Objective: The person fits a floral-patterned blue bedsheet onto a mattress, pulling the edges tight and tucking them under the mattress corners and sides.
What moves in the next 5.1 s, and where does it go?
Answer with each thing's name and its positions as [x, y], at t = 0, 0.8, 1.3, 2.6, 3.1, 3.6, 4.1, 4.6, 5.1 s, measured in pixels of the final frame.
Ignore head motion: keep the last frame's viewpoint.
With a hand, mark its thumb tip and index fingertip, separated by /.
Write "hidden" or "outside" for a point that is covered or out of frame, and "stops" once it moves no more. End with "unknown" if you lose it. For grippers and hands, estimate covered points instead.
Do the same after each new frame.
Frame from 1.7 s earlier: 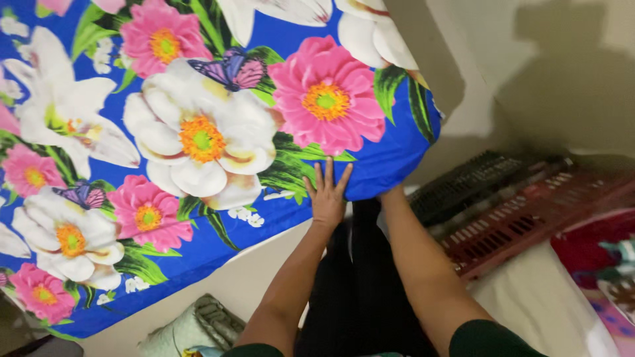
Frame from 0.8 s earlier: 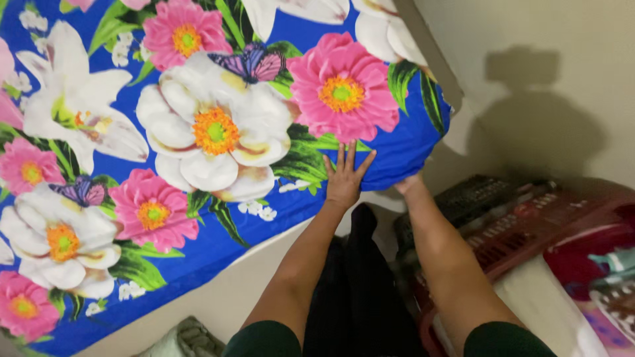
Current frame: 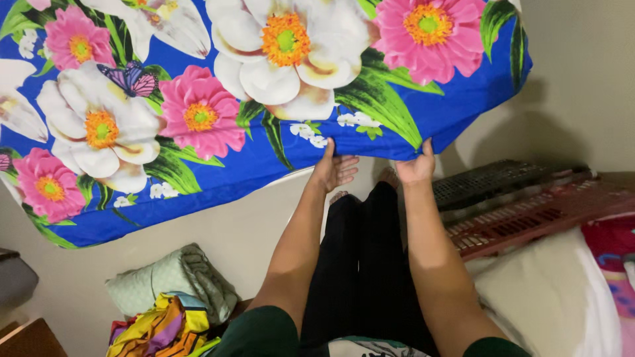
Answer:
blue floral bedsheet: [238, 89] [255, 91] [278, 101] [288, 91] [265, 87] [242, 99] [218, 130] stops
left hand: [329, 141]/[353, 156] [343, 164]/[340, 161] [364, 153]/[361, 157] [357, 125]/[366, 117] [294, 160]/[299, 150] [239, 193]/[246, 188] [176, 209]/[189, 197] [197, 233]/[213, 226] [253, 199]/[261, 200]
right hand: [431, 137]/[415, 124] [473, 116]/[457, 107] [478, 113]/[471, 110] [472, 90]/[477, 80] [433, 122]/[440, 111] [317, 162]/[313, 162] [313, 169]/[301, 164] [311, 179]/[309, 175] [365, 164]/[355, 154]

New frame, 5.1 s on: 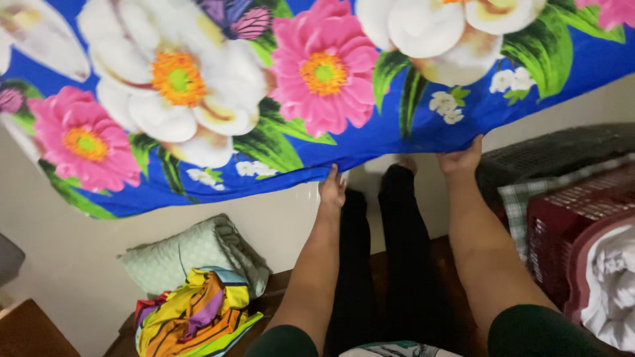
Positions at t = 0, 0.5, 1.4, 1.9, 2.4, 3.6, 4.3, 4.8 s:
blue floral bedsheet: [293, 84] [333, 80] [357, 63] [352, 63] [358, 48] [319, 54] [216, 93] [209, 66]
left hand: [327, 167]/[331, 168] [342, 153]/[341, 151] [408, 110]/[409, 107] [421, 97]/[424, 93] [422, 101]/[426, 98] [240, 178]/[249, 170] [144, 208]/[149, 207] [111, 201]/[114, 204]
right hand: [479, 135]/[461, 122] [482, 118]/[477, 113] [573, 64]/[561, 62] [559, 56]/[551, 56] [556, 62]/[550, 64] [338, 163]/[336, 169] [216, 188]/[196, 158] [229, 176]/[215, 148]

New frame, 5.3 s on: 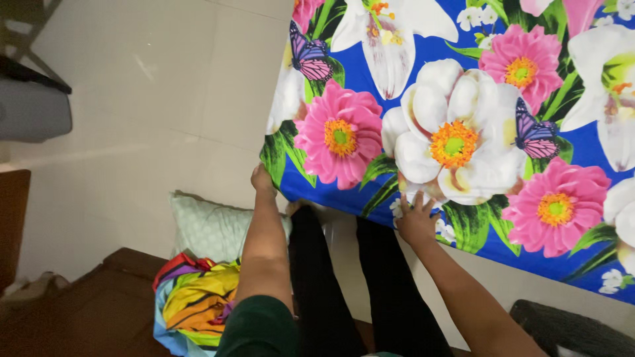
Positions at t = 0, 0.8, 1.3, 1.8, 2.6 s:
blue floral bedsheet: [471, 129] [547, 202] [534, 213] [528, 206] [528, 196]
left hand: [259, 162]/[259, 162] [397, 204]/[399, 200] [427, 206]/[435, 213] [425, 200]/[437, 211] [432, 193]/[439, 196]
right hand: [395, 223]/[402, 195] [509, 248]/[501, 243] [513, 236]/[506, 233] [506, 230]/[498, 227] [513, 232]/[504, 227]

